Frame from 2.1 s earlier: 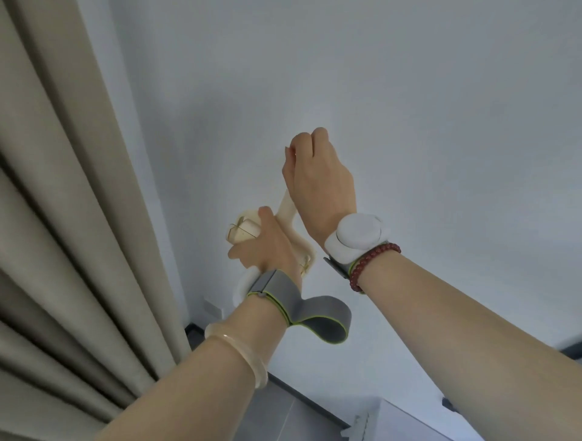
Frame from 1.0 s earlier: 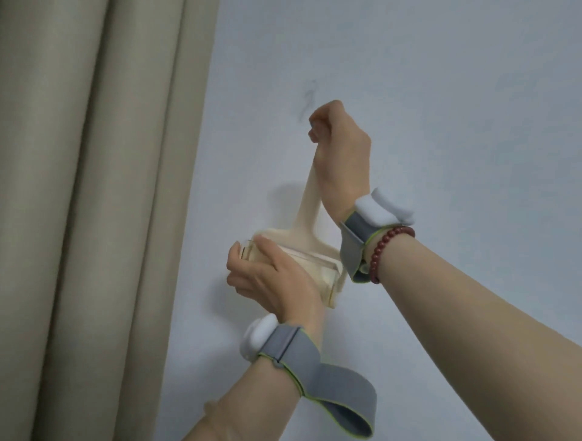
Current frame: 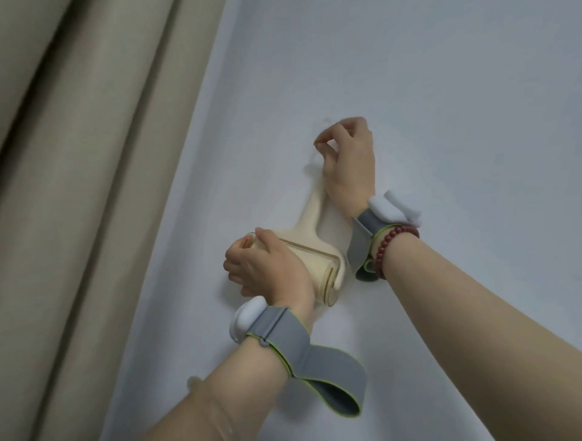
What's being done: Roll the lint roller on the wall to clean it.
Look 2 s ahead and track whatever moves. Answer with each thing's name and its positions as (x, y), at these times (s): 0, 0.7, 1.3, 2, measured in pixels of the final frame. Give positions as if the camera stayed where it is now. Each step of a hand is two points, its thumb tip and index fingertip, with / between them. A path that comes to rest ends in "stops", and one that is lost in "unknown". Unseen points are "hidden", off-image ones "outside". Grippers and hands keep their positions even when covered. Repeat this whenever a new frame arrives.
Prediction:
cream lint roller: (303, 246) (290, 230) (296, 210) (292, 219)
clear amber roller cover: (301, 266) (292, 252) (297, 232) (296, 240)
left hand: (255, 232)/(247, 239) (245, 214)/(239, 219) (253, 193)/(247, 199) (248, 205)/(243, 210)
right hand: (329, 146)/(321, 146) (328, 133)/(319, 133) (344, 121)/(330, 112) (322, 118)/(324, 123)

